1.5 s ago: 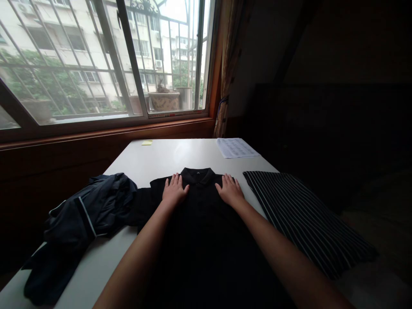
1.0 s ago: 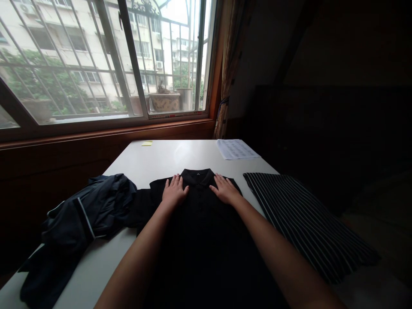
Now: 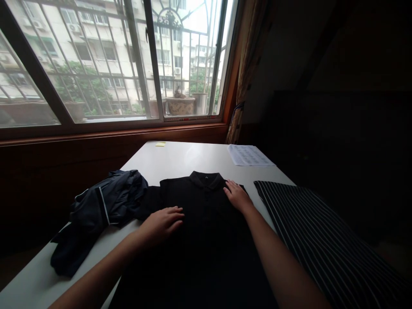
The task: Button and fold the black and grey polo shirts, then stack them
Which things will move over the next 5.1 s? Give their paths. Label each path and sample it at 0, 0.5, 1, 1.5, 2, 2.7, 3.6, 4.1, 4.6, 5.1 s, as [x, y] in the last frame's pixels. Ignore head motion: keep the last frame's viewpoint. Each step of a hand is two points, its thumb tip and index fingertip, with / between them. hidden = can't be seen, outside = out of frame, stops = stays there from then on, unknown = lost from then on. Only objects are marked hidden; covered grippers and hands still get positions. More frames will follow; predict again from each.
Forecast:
black polo shirt: [201, 239] [201, 238] [203, 238] [205, 237] [211, 236] [204, 246] [205, 245] [200, 243] [193, 238] [190, 232]
left hand: [181, 222]/[185, 215] [156, 190]/[158, 186] [150, 180]/[147, 179] [169, 181]/[172, 176] [182, 236]/[191, 216] [153, 242]/[154, 231] [139, 244]/[149, 230] [157, 228]/[160, 221] [159, 216]/[158, 219] [153, 240]/[156, 227]
right hand: [225, 189]/[225, 182] [227, 189]/[225, 182] [226, 189]/[224, 183] [227, 189]/[224, 183] [227, 189]/[224, 184] [187, 232]/[184, 227] [193, 228]/[193, 227] [186, 185]/[187, 179] [176, 180]/[178, 173] [177, 180]/[182, 175]

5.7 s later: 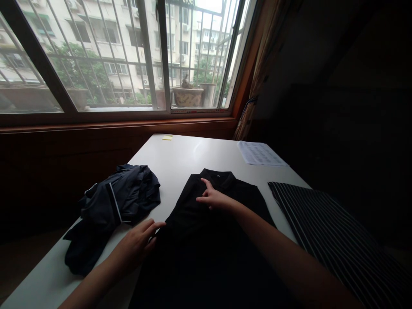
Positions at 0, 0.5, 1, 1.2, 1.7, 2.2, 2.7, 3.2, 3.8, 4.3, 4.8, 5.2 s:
left hand: [153, 237]/[166, 226] [153, 236]/[168, 227] [164, 227]/[174, 215] [163, 236]/[172, 221] [154, 234]/[165, 223] [153, 235]/[169, 220] [155, 234]/[169, 216] [155, 234]/[170, 219] [165, 215]/[174, 210] [192, 177]/[192, 172] [190, 176]/[192, 172] [190, 176]/[189, 170]
right hand: [197, 199]/[202, 178] [204, 215]/[203, 191] [200, 184]/[199, 180] [193, 180]/[193, 172] [188, 175]/[188, 168] [191, 179]/[191, 168] [187, 237]/[184, 225] [193, 231]/[192, 230] [203, 202]/[206, 197] [204, 208]/[202, 199] [207, 210]/[202, 198] [170, 262]/[166, 236]

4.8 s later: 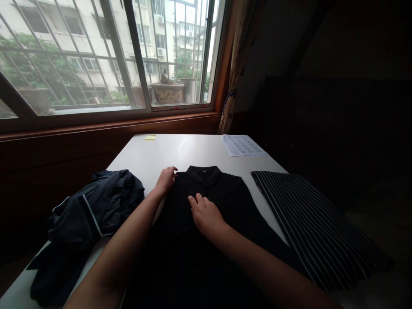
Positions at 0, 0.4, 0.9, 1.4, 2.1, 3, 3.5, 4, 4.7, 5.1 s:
black polo shirt: [205, 239] [207, 236] [207, 236] [207, 243] [208, 248] [209, 246] [209, 240] stops
left hand: [175, 175]/[178, 171] [176, 176]/[175, 169] [173, 179]/[172, 174] [147, 241]/[155, 234] [166, 216]/[176, 206] [188, 200]/[189, 186] [189, 219]/[189, 200] [198, 188]/[190, 177] [195, 188]/[189, 177] [193, 188]/[188, 177]
right hand: [195, 208]/[189, 197] [159, 270]/[153, 242] [167, 255]/[158, 239] [171, 240]/[169, 239] [174, 242]/[173, 241] [211, 226]/[198, 220] [234, 217]/[234, 198] [225, 187]/[231, 178] unknown

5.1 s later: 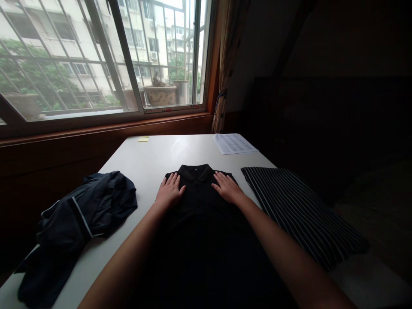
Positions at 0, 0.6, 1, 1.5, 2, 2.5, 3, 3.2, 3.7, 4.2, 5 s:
black polo shirt: [201, 235] [201, 235] [201, 235] [201, 235] [201, 235] [201, 235] [199, 234] [199, 234] [196, 233] [198, 230] [191, 220]
left hand: [185, 187]/[180, 176] [184, 186]/[178, 176] [183, 185]/[178, 175] [175, 184]/[173, 181] [179, 184]/[175, 175] [179, 184]/[175, 175] [177, 185]/[177, 180] [176, 184]/[175, 178] [172, 184]/[170, 176] [180, 180]/[177, 174] [174, 172]/[170, 166]
right hand: [212, 185]/[214, 175] [212, 186]/[214, 175] [212, 186]/[214, 175] [212, 185]/[214, 175] [212, 185]/[213, 175] [214, 184]/[215, 176] [215, 183]/[216, 176] [215, 182]/[216, 175] [205, 181]/[208, 174] [209, 179]/[211, 173] [200, 171]/[202, 164]

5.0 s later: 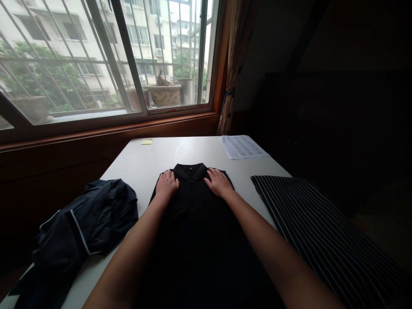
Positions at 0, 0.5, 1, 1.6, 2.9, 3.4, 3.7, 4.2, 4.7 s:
black polo shirt: [196, 234] [194, 234] [195, 240] [195, 240] [192, 245] [192, 245] [193, 241] stops
left hand: [177, 179]/[174, 172] [176, 177]/[175, 170] [206, 218]/[203, 199] [181, 214]/[182, 199] [126, 245]/[136, 229] [138, 233]/[147, 219] [157, 223]/[162, 204] [178, 210]/[181, 195] [183, 207]/[184, 191]
right hand: [205, 179]/[208, 170] [205, 178]/[208, 170] [205, 178]/[207, 170] [215, 204]/[213, 188] [154, 239]/[156, 235] [154, 248]/[156, 239] [167, 255]/[161, 245] [236, 228]/[235, 207] [237, 239]/[234, 214]

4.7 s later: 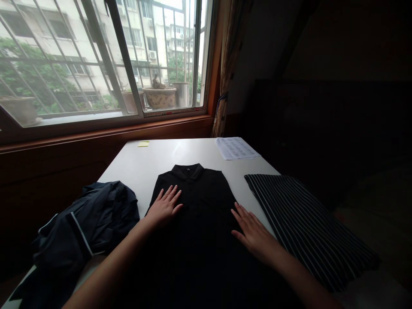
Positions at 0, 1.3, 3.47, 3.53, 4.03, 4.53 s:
black polo shirt: [192, 236] [192, 236] [228, 248] [230, 248] [240, 249] [237, 250]
left hand: [182, 206]/[183, 191] [172, 211]/[175, 197] [142, 198]/[145, 188] [141, 203]/[144, 192] [140, 221]/[148, 208] [177, 184]/[174, 182]
right hand: [233, 233]/[231, 210] [278, 280]/[273, 276] [315, 229]/[317, 236] [315, 226]/[317, 232] [303, 196]/[303, 202] unknown

